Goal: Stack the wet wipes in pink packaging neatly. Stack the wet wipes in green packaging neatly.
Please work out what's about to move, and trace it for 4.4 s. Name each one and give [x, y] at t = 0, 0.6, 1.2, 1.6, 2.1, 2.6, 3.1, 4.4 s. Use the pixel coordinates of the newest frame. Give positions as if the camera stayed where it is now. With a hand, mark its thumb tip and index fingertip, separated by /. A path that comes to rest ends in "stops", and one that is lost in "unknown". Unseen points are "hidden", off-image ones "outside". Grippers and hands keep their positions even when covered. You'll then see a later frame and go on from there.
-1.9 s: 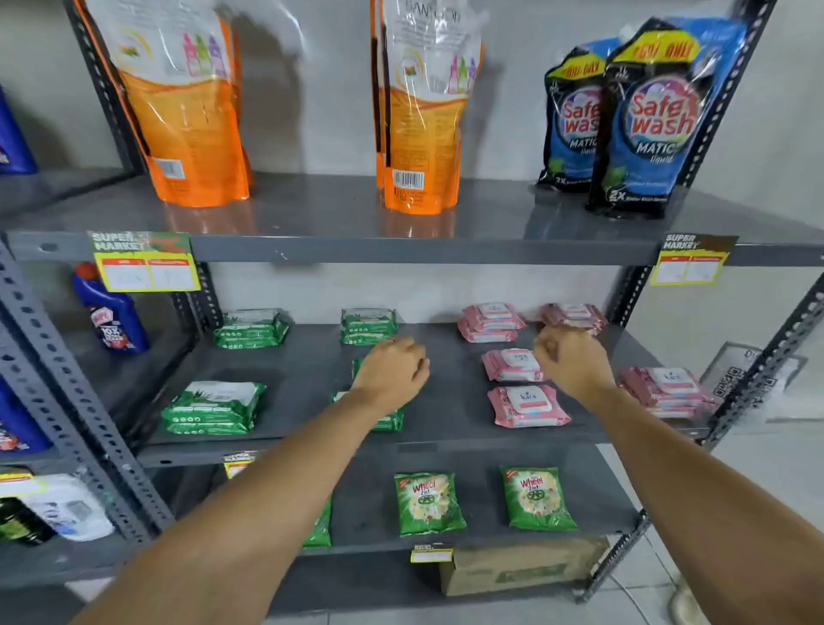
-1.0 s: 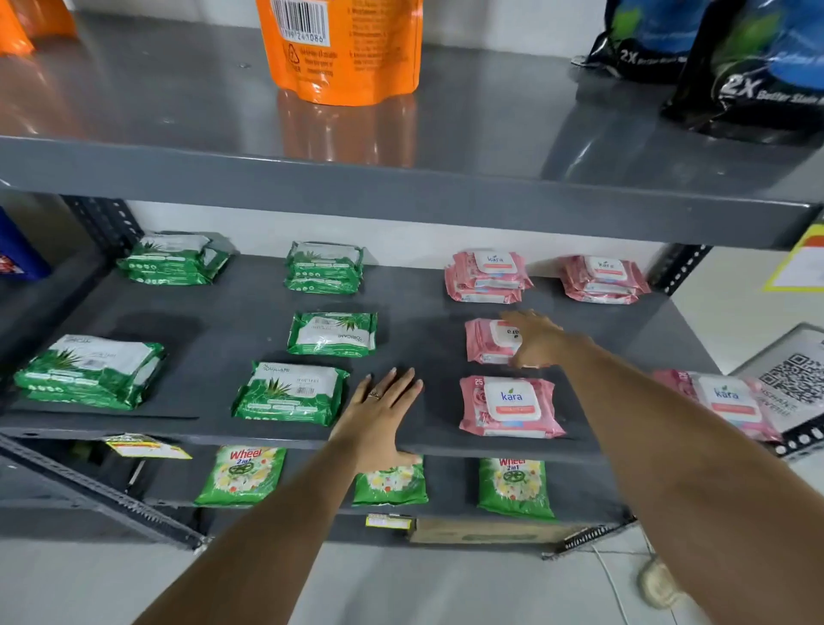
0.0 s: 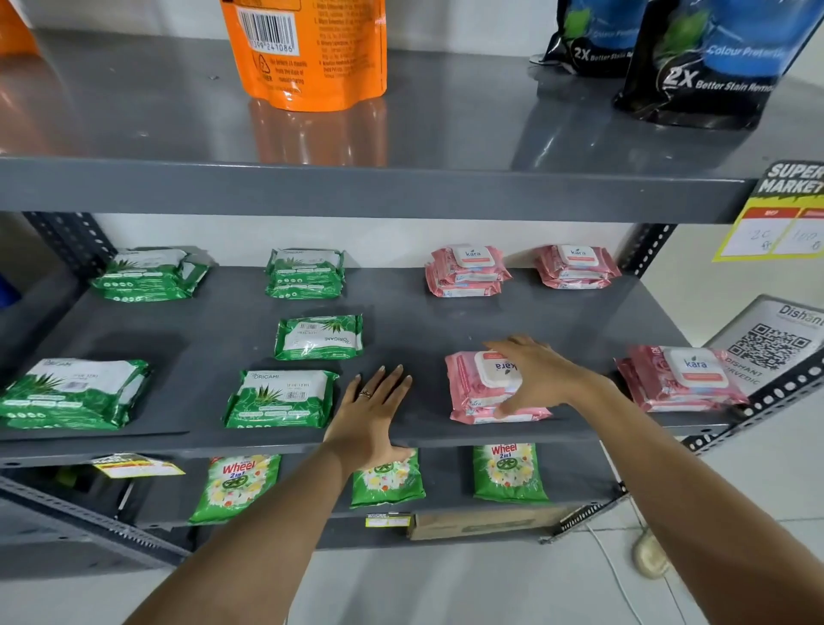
green aloe wet wipes pack: [319, 338] [319, 338] [319, 338] [319, 338] [319, 338] [319, 338] [319, 338] [302, 363]
left hand: [414, 447]/[407, 374] [416, 444]/[407, 372] [415, 444]/[407, 372] [415, 444]/[409, 372] [415, 446]/[408, 372] [414, 444]/[407, 372] [424, 450]/[406, 374] [235, 458]/[212, 368]
right hand: [494, 413]/[488, 344] [481, 385]/[484, 352] [481, 378]/[490, 346] [498, 400]/[495, 357] [504, 399]/[495, 360] [505, 401]/[495, 356] [493, 379]/[489, 341] [284, 395]/[294, 342]

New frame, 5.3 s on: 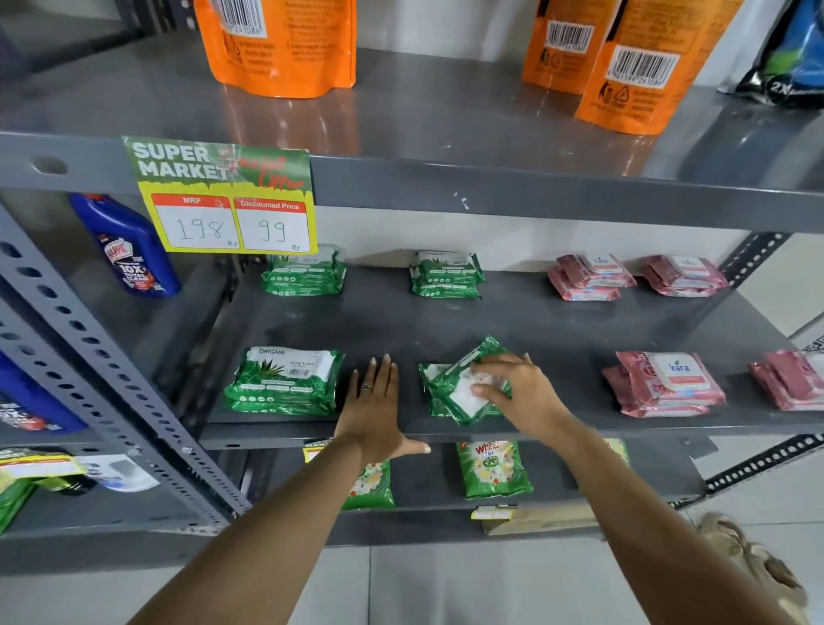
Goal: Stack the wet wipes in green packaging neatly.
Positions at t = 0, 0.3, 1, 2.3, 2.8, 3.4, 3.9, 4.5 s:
green aloe wet wipes pack: [471, 383] [475, 374] [463, 364] [459, 377] [465, 378] stops
right hand: [474, 389]/[472, 376] [449, 385]/[470, 377] [467, 387]/[474, 370] [461, 402]/[447, 354] [477, 386]/[469, 337] [476, 395]/[455, 359] [476, 394]/[453, 359] [523, 366]/[511, 337]

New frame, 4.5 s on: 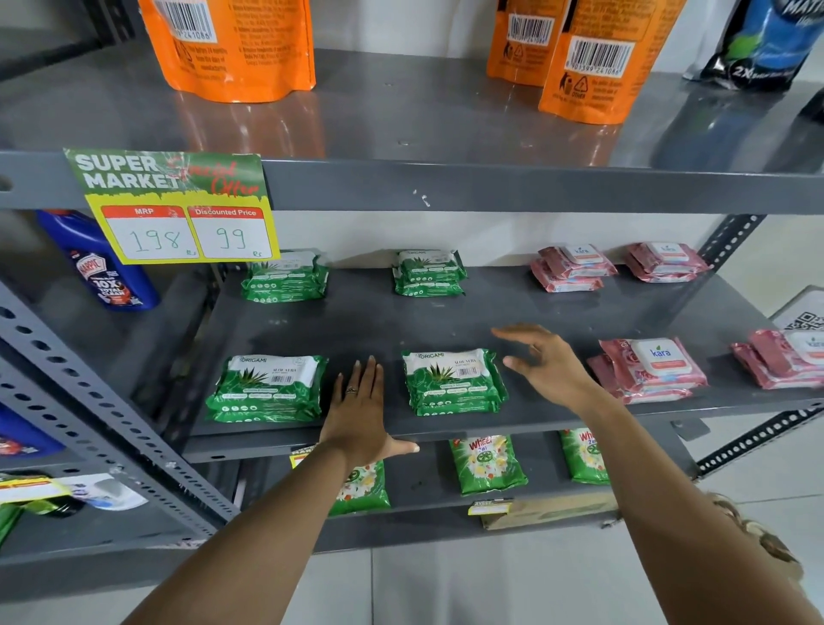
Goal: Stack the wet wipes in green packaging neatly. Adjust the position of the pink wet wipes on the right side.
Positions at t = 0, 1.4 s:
right hand: [506, 360]/[493, 332] [632, 362]/[647, 340]

